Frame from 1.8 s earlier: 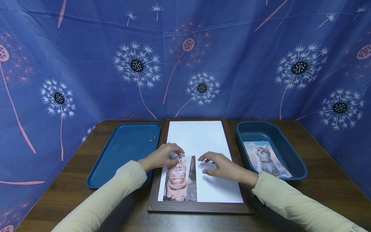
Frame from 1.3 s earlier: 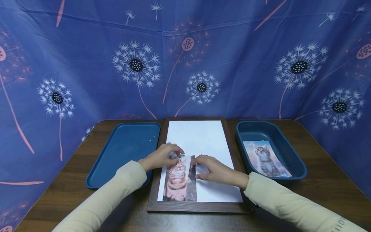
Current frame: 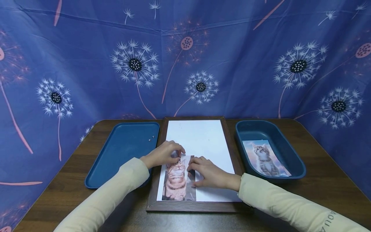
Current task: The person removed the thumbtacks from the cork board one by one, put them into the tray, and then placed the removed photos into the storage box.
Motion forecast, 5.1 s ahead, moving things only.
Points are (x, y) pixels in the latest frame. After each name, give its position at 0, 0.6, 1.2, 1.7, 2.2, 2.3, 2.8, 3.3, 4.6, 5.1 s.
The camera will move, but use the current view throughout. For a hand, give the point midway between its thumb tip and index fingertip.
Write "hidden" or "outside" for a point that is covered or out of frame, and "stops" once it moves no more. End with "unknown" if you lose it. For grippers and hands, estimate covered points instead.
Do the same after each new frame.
small metal thumbtack: hidden hidden hidden hidden hidden hidden hidden hidden (167, 148) (157, 143)
left hand: (186, 157) (185, 158) (185, 157) (186, 157) (185, 158) (185, 159) (185, 159) (185, 159) (171, 149) (160, 144)

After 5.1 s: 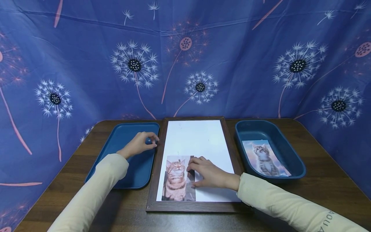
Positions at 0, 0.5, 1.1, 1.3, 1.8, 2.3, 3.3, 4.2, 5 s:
small metal thumbtack: (157, 144) (151, 145) (148, 147) hidden hidden hidden (146, 146) stops
left hand: (160, 144) (153, 145) (151, 147) (151, 147) (155, 145) (166, 148) (177, 159) stops
right hand: (192, 181) (192, 182) (193, 182) (192, 182) (192, 181) (192, 181) (192, 182) (192, 178) (209, 159)

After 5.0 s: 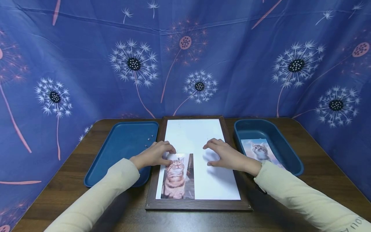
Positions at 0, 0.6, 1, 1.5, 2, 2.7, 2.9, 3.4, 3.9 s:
ginger cat photo: (178, 175) (178, 175) (178, 175) (178, 175) (178, 175) (179, 175) (179, 174) (179, 172) (181, 168)
left hand: (177, 160) (177, 160) (177, 160) (177, 159) (177, 159) (179, 157) (178, 155) (179, 153) (180, 148)
right hand: (209, 158) (228, 147) (242, 142) (258, 142) (273, 138) (289, 139) stops

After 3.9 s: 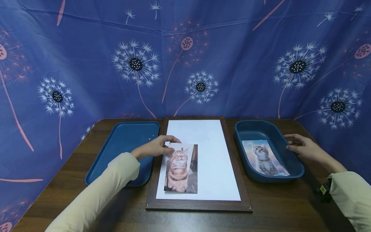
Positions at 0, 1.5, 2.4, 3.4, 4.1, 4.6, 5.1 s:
ginger cat photo: (181, 168) (206, 153) (230, 149) (252, 146) (256, 148) (257, 150) (260, 152)
left hand: (180, 148) (204, 134) (225, 129) (246, 127) (250, 128) (252, 131) (255, 135)

